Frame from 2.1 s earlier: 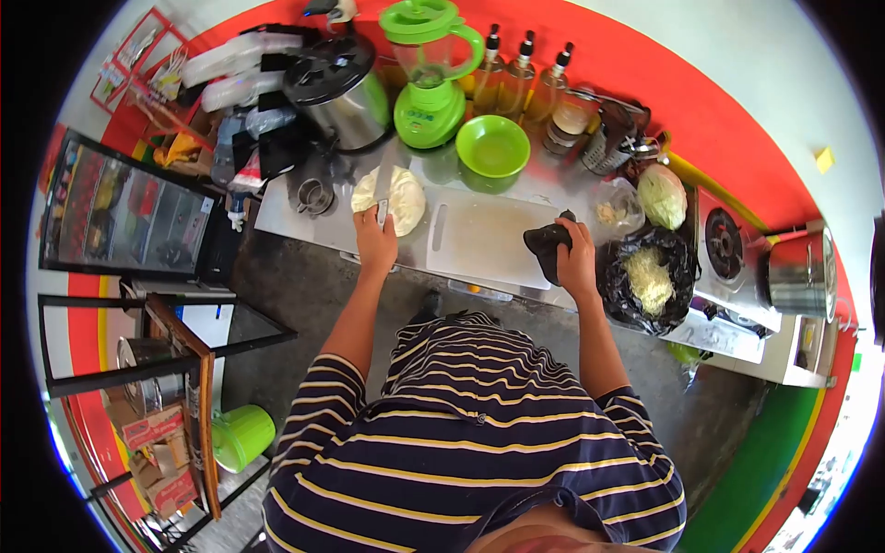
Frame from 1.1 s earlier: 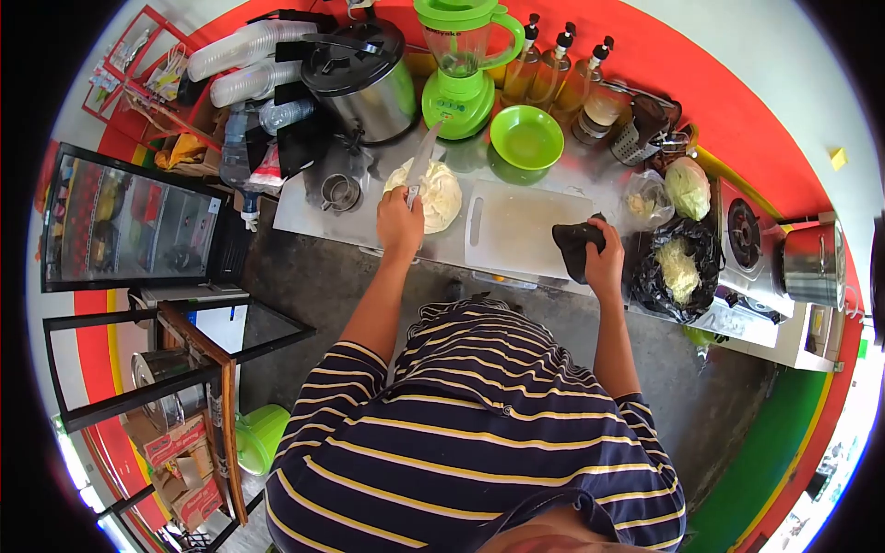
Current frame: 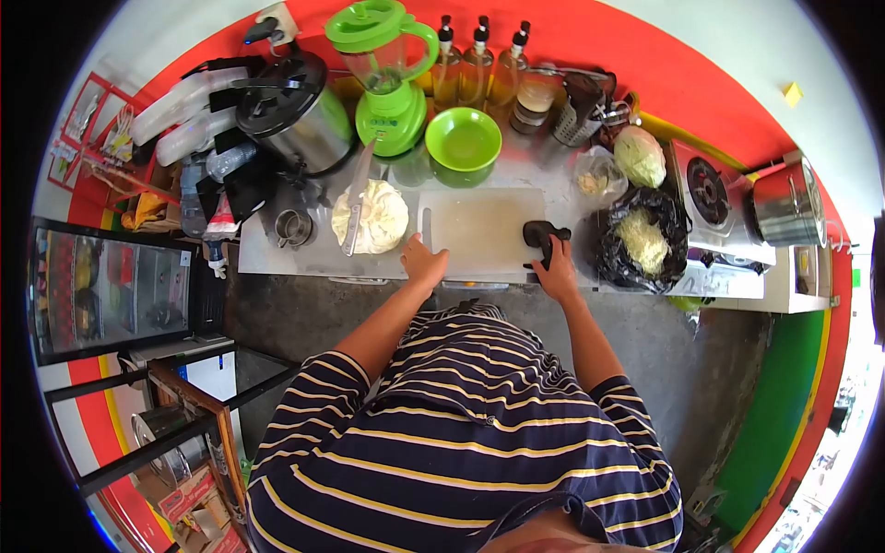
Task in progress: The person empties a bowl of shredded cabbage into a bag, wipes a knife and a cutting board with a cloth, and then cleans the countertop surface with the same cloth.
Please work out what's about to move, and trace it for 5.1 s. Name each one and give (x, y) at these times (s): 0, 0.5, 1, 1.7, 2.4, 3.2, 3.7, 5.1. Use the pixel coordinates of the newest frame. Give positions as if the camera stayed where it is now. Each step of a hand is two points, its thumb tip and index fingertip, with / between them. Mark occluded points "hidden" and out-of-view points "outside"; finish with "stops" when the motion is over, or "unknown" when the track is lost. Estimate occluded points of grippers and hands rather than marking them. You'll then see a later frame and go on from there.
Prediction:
white cutting board: (481, 235) (487, 231) (525, 188) (505, 240) (523, 235) (522, 180) (482, 189) (514, 214)
dark cloth: (541, 238) (554, 250) (550, 197) (546, 193) (557, 207) (548, 189) (589, 195) (633, 210)
left hand: (444, 252)/(416, 234) (454, 236)/(448, 232) (519, 192)/(526, 199) (491, 252)/(485, 235) (505, 275)/(495, 277) (510, 205)/(503, 199) (454, 197)/(445, 191) (501, 275)/(487, 300)
right hand: (535, 261)/(553, 232) (565, 244)/(567, 234) (526, 237)/(534, 196) (556, 202)/(555, 184) (560, 198)/(563, 178) (545, 213)/(543, 192) (587, 201)/(598, 182) (650, 202)/(655, 178)

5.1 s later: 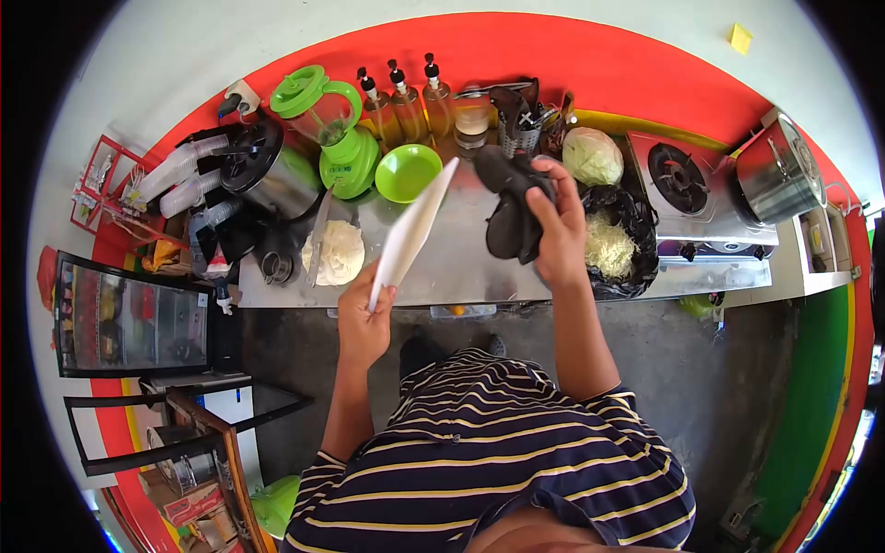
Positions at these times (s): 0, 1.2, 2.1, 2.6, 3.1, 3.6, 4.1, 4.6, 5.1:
white cutting board: (413, 232) (411, 196) (382, 195) (408, 206) (361, 215) (361, 183) (356, 202) (390, 222) (336, 258)
dark cloth: (512, 203) (518, 184) (385, 188) (325, 216) (452, 152) (349, 237) (447, 193) (349, 224) (397, 209)
left hand: (393, 287)/(376, 309) (333, 221)/(357, 207) (348, 244)/(351, 198) (353, 242)/(354, 213) (332, 271)/(322, 232) (341, 223)/(326, 205) (330, 254)/(318, 212) (354, 267)/(348, 227) (313, 301)/(303, 264)
right hand: (529, 190)/(533, 164) (507, 197)/(513, 183) (373, 234)/(366, 204) (334, 242)/(314, 217) (450, 160)/(453, 136) (362, 273)/(338, 245) (461, 206)/(457, 179) (363, 263)/(333, 235) (411, 221)/(398, 192)

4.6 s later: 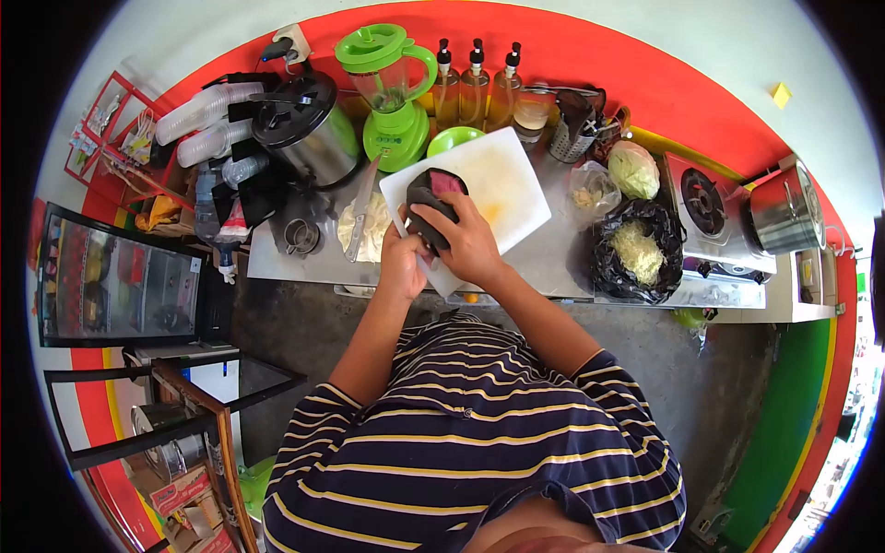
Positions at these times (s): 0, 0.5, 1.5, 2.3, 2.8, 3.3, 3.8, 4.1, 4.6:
white cutting board: (467, 205) (407, 235) (285, 311) (296, 287) (293, 288) (317, 272) (330, 277) (310, 275) (316, 258)
dark cloth: (433, 200) (466, 191) (409, 282) (395, 279) (339, 323) (346, 317) (358, 309) (337, 299) (347, 290)
small metal cup: (301, 235) (301, 235) (301, 235) (301, 235) (301, 235) (301, 235) (293, 239) (274, 261) (276, 250)
left hand: (422, 246)/(417, 203) (374, 279)/(361, 236) (265, 374)/(248, 349) (273, 326)/(264, 302) (273, 337)/(261, 316) (251, 286)/(253, 275) (288, 256)/(284, 250) (271, 276)/(267, 271) (280, 266)/(271, 262)
right hand: (439, 243)/(417, 209) (478, 206)/(472, 175) (397, 241)/(407, 248) (397, 239)/(395, 251) (322, 297)/(329, 303) (330, 286)/(337, 280) (340, 279)/(344, 280) (319, 270)/(323, 274) (334, 264)/(344, 264)

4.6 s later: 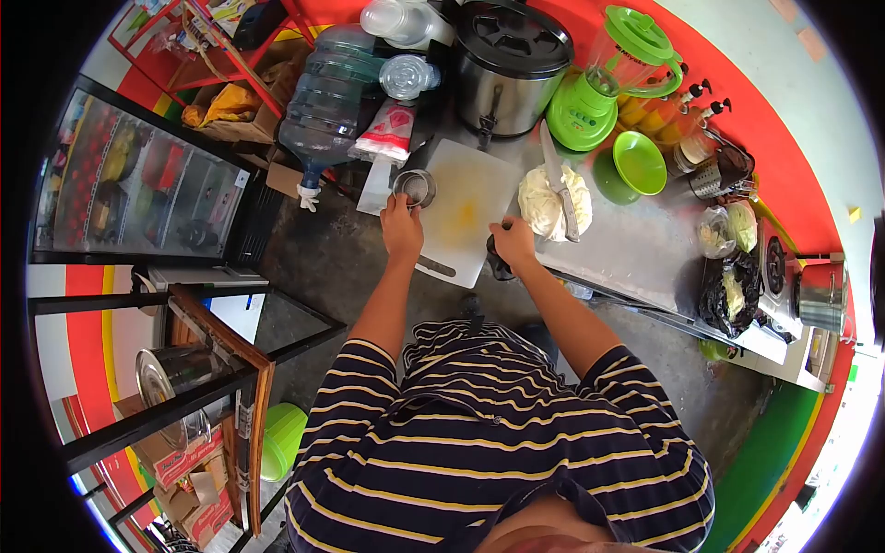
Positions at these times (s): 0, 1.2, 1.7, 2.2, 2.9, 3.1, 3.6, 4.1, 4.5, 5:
kitchen knife: (557, 180) (557, 180) (558, 175) (533, 171) (512, 172) (514, 170) (514, 172) (523, 156) (531, 150) (534, 155)
white cutting board: (460, 210) (489, 200) stops
dark cloth: (498, 259) (547, 263) (569, 259) (542, 254) (561, 230) (543, 236) (612, 262) (544, 222) (552, 194) (578, 174)
cut cabbage half: (555, 202) (555, 202) (561, 200) (525, 192) (505, 195) (510, 195) (510, 198) (508, 190) stops
small metal cup: (413, 188) (423, 171) stops
left hand: (418, 209)/(409, 201) (509, 209)/(497, 189) (568, 196)/(531, 171) (530, 191)/(521, 161) (497, 190)/(485, 151) (499, 188)/(496, 157) (496, 189)/(500, 170) (516, 202)/(506, 160) (517, 200)/(512, 154) (516, 202)/(517, 155)
right hand: (492, 225)/(498, 228) (535, 269)/(545, 253) (586, 212)/(590, 210) (547, 211)/(556, 206) (552, 234)/(574, 211) (536, 261)/(534, 229) (613, 289)/(602, 260) (530, 251)/(535, 219) (536, 220)/(542, 190) (573, 188)/(583, 171)

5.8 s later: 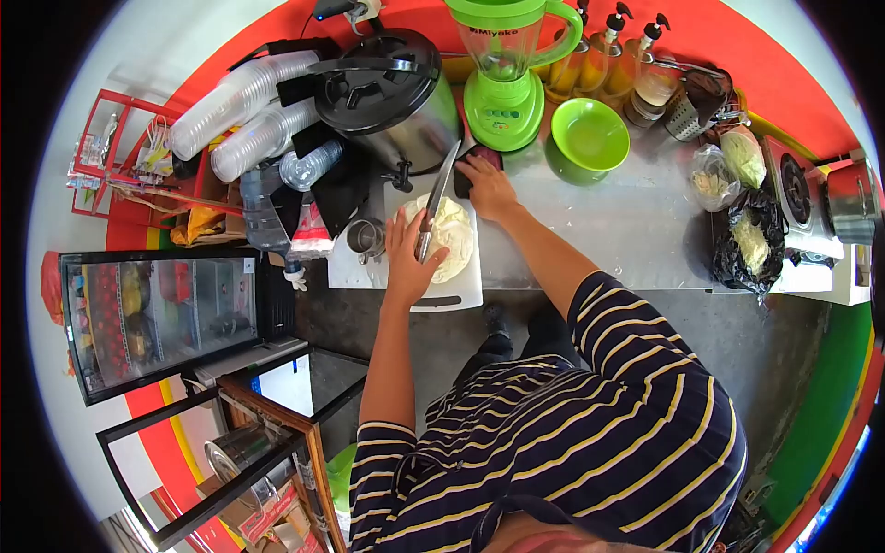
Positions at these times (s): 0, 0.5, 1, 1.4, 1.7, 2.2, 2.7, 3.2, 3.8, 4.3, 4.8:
kitchen knife: (437, 196) (451, 199) (466, 206) (448, 196) (450, 198) (438, 216) stops
dark cloth: (474, 166) (577, 198) (508, 235) (577, 214) (526, 234) (583, 247) (625, 274) (657, 266) (648, 211) (626, 224) (628, 217)
left hand: (446, 253)/(422, 211) (452, 244)/(434, 204) (455, 243)/(435, 203) (437, 234)/(424, 208) (445, 243)/(425, 212) (556, 274)/(566, 249) (615, 288)/(611, 273) (624, 280)/(642, 268) (635, 256)/(645, 241) (628, 265)/(635, 247) (611, 210)/(625, 182)
right hand: (476, 191)/(461, 164) (567, 213)/(569, 183) (499, 275)/(502, 240) (576, 239)/(577, 216) (536, 261)/(524, 239) (593, 280)/(587, 251) (658, 310)/(660, 292) (674, 276)/(694, 275) (645, 187)/(666, 168) (608, 210)/(598, 177) (635, 251)/(642, 215)

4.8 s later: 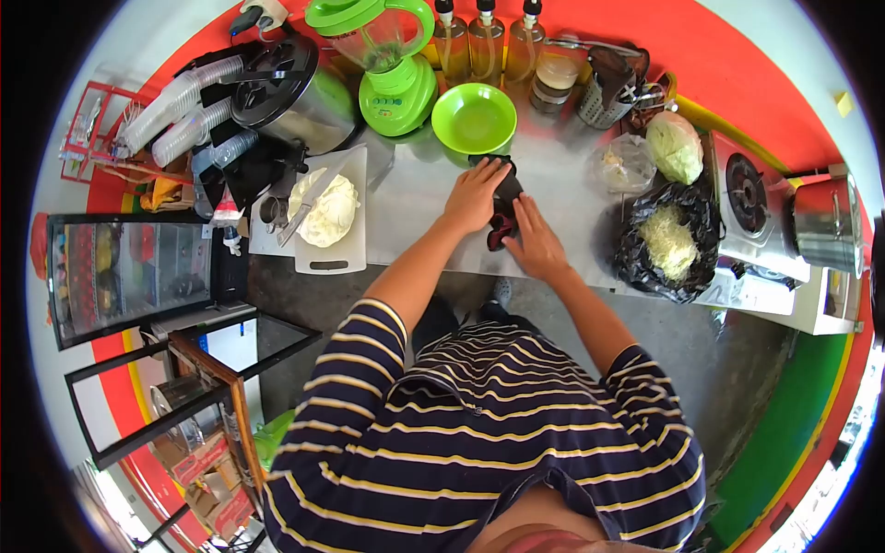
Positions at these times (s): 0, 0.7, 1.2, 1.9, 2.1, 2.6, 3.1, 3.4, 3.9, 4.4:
dark cloth: (503, 202) (490, 208) (478, 212) (566, 214) (597, 219) (673, 176) (639, 149) (638, 136) (618, 136) (630, 136)
left hand: (484, 193)/(502, 166) (479, 227)/(480, 213) (431, 231)/(439, 224) (479, 204)/(483, 204) (512, 190)/(520, 188) (599, 155)/(590, 147) (594, 156)/(591, 143) (586, 161)/(580, 146) (595, 138)/(588, 116) (612, 136)/(605, 120)
right hand: (509, 236)/(519, 200) (508, 229)/(510, 198) (464, 220)/(474, 190) (568, 228)/(572, 202) (599, 211)/(608, 197) (687, 172)/(678, 156) (656, 133)/(629, 126) (642, 138)/(627, 117) (623, 139)/(612, 121) (646, 135)/(641, 118)

